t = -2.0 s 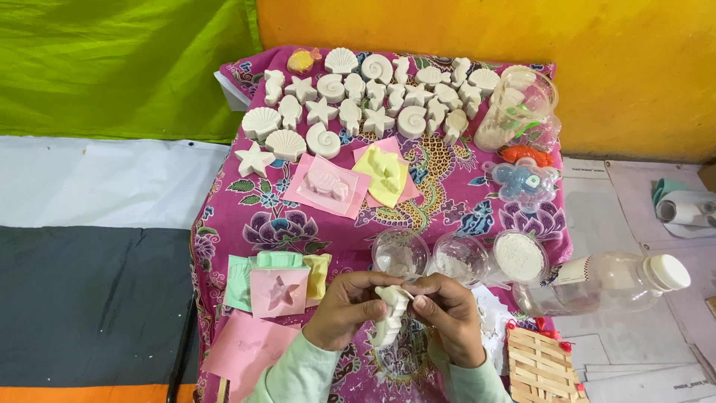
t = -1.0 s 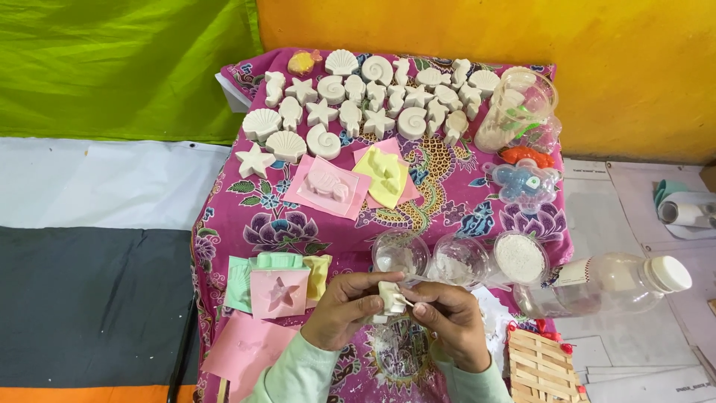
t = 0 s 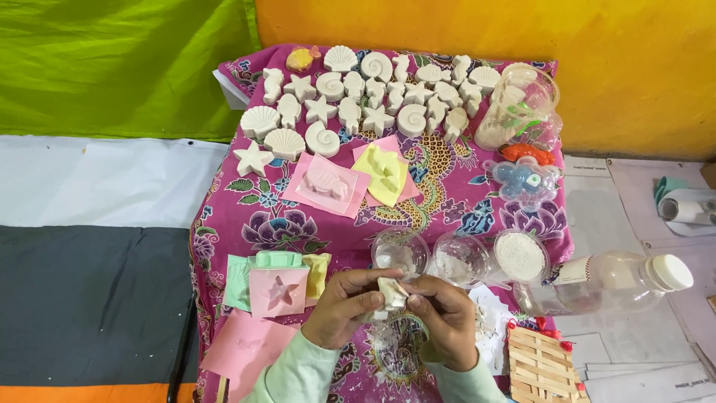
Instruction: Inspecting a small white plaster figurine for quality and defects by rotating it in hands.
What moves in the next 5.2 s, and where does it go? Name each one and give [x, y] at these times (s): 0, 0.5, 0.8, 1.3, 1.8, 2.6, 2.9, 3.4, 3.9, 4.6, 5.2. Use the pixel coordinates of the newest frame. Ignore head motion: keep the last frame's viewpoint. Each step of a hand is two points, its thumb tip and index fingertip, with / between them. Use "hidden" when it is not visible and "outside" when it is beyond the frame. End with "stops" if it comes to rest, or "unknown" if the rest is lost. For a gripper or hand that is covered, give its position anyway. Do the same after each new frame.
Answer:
white plaster seahorse figurine: [390, 296] [389, 299] [390, 300] [390, 298] [390, 295] [388, 304] [387, 304] [389, 306] [384, 305] [388, 309] [388, 310]
flat wooden craft stick: [403, 292] [406, 302] [405, 303] [405, 302] [408, 287] [404, 306] [401, 307] [399, 302] [401, 310] [399, 304] [404, 298]
left hand: [383, 301]/[398, 271] [381, 305]/[396, 275] [381, 307]/[395, 277] [381, 304]/[397, 276] [383, 302]/[396, 269] [376, 307]/[389, 283] [377, 308]/[388, 284] [379, 309]/[391, 287] [372, 307]/[384, 286] [377, 312]/[390, 290] [378, 309]/[390, 290]

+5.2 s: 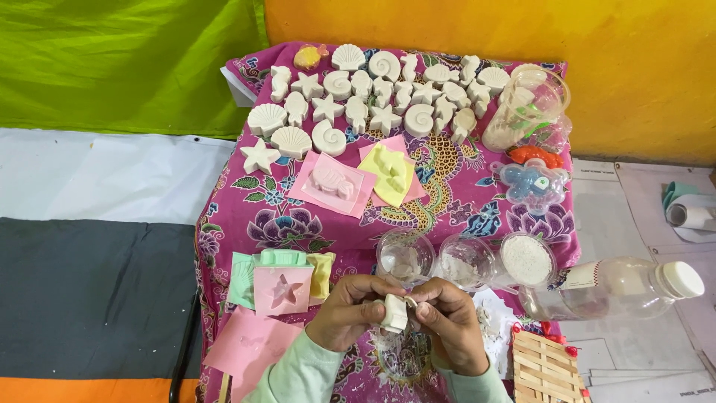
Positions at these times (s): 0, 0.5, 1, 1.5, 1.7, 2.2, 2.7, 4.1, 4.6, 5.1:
flat wooden craft stick: [411, 301] [436, 277] [403, 281] [392, 289] [392, 286] [396, 291] [389, 289] [401, 281] [400, 293] [390, 297]
left hand: [385, 311]/[396, 293] [378, 298]/[392, 282] [380, 301]/[390, 282] [381, 308]/[391, 289] stops
right hand: [419, 308]/[414, 300] [439, 292]/[433, 270] [416, 301]/[409, 287] [406, 306]/[405, 294] [408, 301]/[407, 291] [410, 306]/[404, 287] [405, 303]/[404, 294] [412, 300]/[403, 284] [413, 304]/[414, 288] [410, 311]/[408, 307]

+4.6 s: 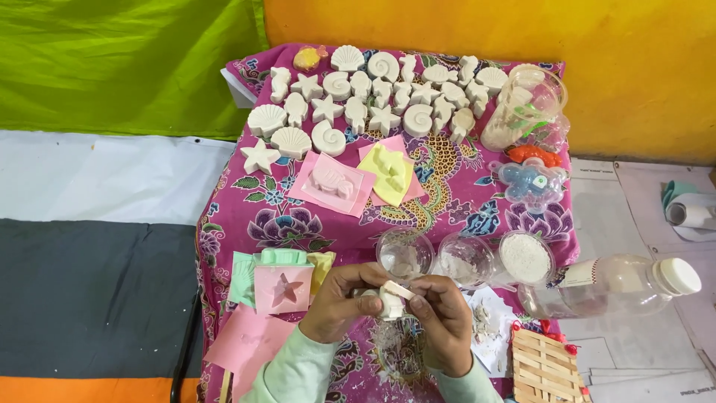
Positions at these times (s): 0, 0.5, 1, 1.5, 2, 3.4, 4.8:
white plaster seahorse figurine: [390, 305] [391, 310] [389, 304] [392, 305] [397, 309] [382, 301] [389, 280]
flat wooden craft stick: [399, 291] [390, 295] [395, 299] [391, 288] [395, 286] [443, 312] [407, 284]
left hand: [379, 305]/[383, 286] [382, 308]/[392, 290] [375, 301]/[386, 283] [383, 306]/[390, 292] [388, 311]/[394, 292] [390, 330]/[370, 237] [383, 282]/[384, 253]
right hand: [412, 302]/[414, 286] [409, 309]/[407, 305] [411, 310]/[409, 299] [405, 301]/[408, 295] [410, 301]/[412, 296] [404, 329]/[408, 301] [414, 301]/[406, 289]

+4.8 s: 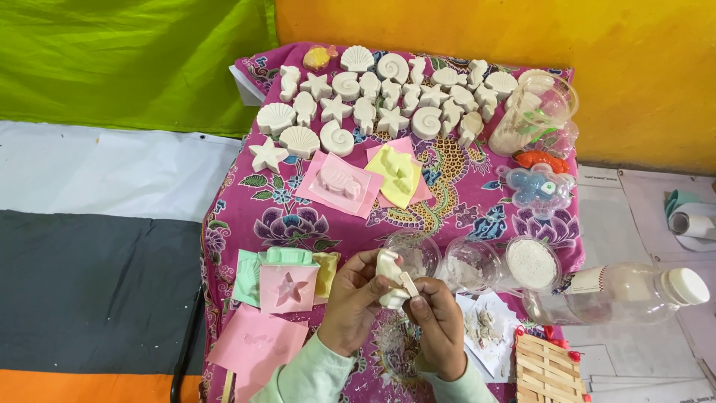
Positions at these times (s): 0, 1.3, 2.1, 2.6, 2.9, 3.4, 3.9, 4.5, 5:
flat wooden craft stick: [408, 284] [405, 271] [400, 291] [395, 288] [404, 290] [380, 296] [381, 298] [395, 311] [389, 315]
left hand: [385, 281]/[386, 252] [382, 276]/[387, 250] [385, 295]/[392, 251] [383, 301]/[391, 253] [381, 303]/[390, 252] [382, 303]/[390, 252] [381, 309]/[390, 255] [379, 314]/[393, 267] [376, 310]/[394, 266]
right hand: [415, 301]/[408, 288] [419, 293]/[413, 278] [412, 303]/[403, 293] [407, 304]/[403, 294] [420, 306]/[418, 296] [404, 305]/[408, 308] [405, 308]/[409, 312] [415, 316]/[419, 308] [404, 323]/[412, 325]

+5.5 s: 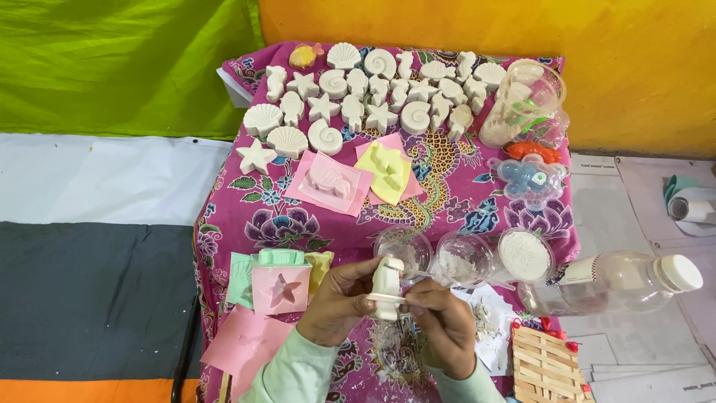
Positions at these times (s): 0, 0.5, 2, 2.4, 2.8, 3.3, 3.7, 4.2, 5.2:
white plaster seahorse figurine: [387, 285] [386, 285] [387, 296] [389, 298] [389, 290] [385, 300] [384, 296] [385, 295] [391, 295]
flat wooden craft stick: [387, 298] [379, 302] [405, 321] [386, 316] [401, 303] [435, 318] [417, 330] [425, 331] [386, 314]
left hand: [373, 305]/[385, 260] [375, 305]/[384, 259] [367, 317]/[389, 267] [372, 318]/[391, 268] [372, 313]/[389, 262] [374, 334]/[382, 273] [369, 328]/[382, 269] [372, 323]/[381, 269] [373, 309]/[387, 269]
right hand: [416, 311]/[406, 305] [403, 311]/[404, 316] [429, 329]/[425, 322] [408, 326]/[405, 329] [420, 314]/[421, 308] [442, 329]/[437, 311] [452, 322]/[400, 315] [457, 327]/[407, 314] [407, 320]/[412, 317]

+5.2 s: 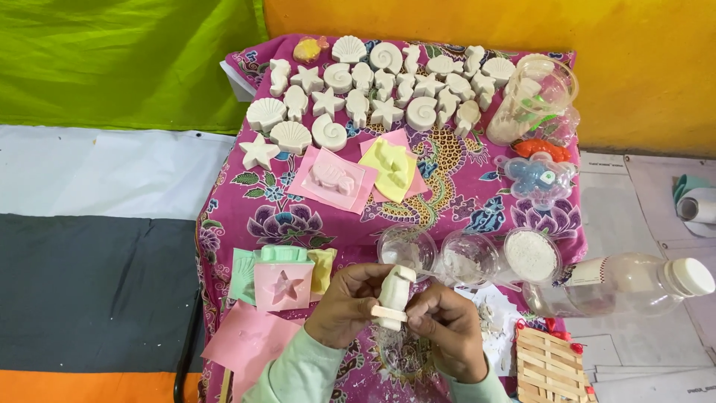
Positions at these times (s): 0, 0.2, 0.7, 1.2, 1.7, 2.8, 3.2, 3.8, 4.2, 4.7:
white plaster seahorse figurine: [395, 294] [393, 289] [393, 287] [393, 288] [390, 284] [395, 295] [400, 307] [381, 272] [382, 278] [390, 286]
flat wooden craft stick: [389, 313] [406, 302] [384, 303] [386, 304] [388, 300] [433, 279] [424, 279] [403, 347] [423, 367] [395, 351]
left hand: [377, 308]/[391, 268] [380, 305]/[391, 262] [378, 307]/[389, 261] [379, 305]/[390, 263] [371, 303]/[387, 258] [385, 316]/[388, 271] [392, 331]/[396, 277] [384, 305]/[380, 247] [385, 304]/[377, 251] [398, 312]/[398, 271]
right hand: [411, 320]/[416, 317] [417, 316]/[420, 300] [402, 317]/[401, 311] [402, 315]/[406, 315] [406, 308]/[410, 306] [415, 315]/[410, 295] [405, 311]/[402, 294] [388, 323]/[388, 295] [400, 340]/[394, 334] [396, 318]/[400, 309]

